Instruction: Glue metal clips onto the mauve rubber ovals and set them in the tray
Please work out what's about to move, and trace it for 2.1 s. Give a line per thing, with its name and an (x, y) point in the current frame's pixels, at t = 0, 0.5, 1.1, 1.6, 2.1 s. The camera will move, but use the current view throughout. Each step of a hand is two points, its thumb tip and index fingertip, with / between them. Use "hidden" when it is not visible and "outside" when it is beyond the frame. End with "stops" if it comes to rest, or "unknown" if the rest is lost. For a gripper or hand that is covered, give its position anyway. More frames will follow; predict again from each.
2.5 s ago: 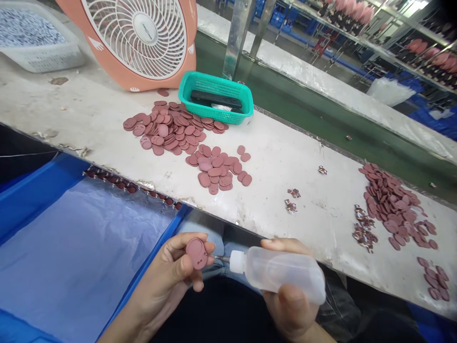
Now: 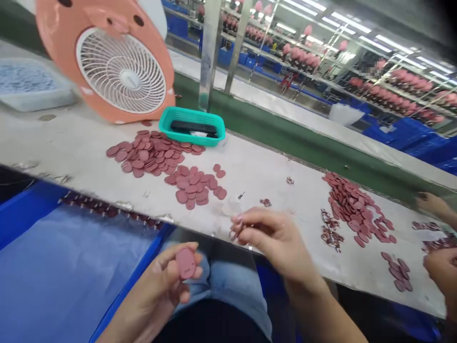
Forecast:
mauve rubber oval: (186, 263) (189, 284) (191, 273) (193, 268) (191, 271)
small metal clip: (236, 228) (201, 274) (198, 270) (199, 262) (197, 266)
left hand: (185, 257)/(193, 245) (187, 276)/(200, 275) (188, 266)/(199, 269) (190, 260)/(199, 265) (189, 261)/(200, 266)
right hand: (242, 231)/(238, 220) (200, 286)/(199, 276) (199, 281)/(198, 273) (199, 273)/(202, 270) (198, 278)/(198, 275)

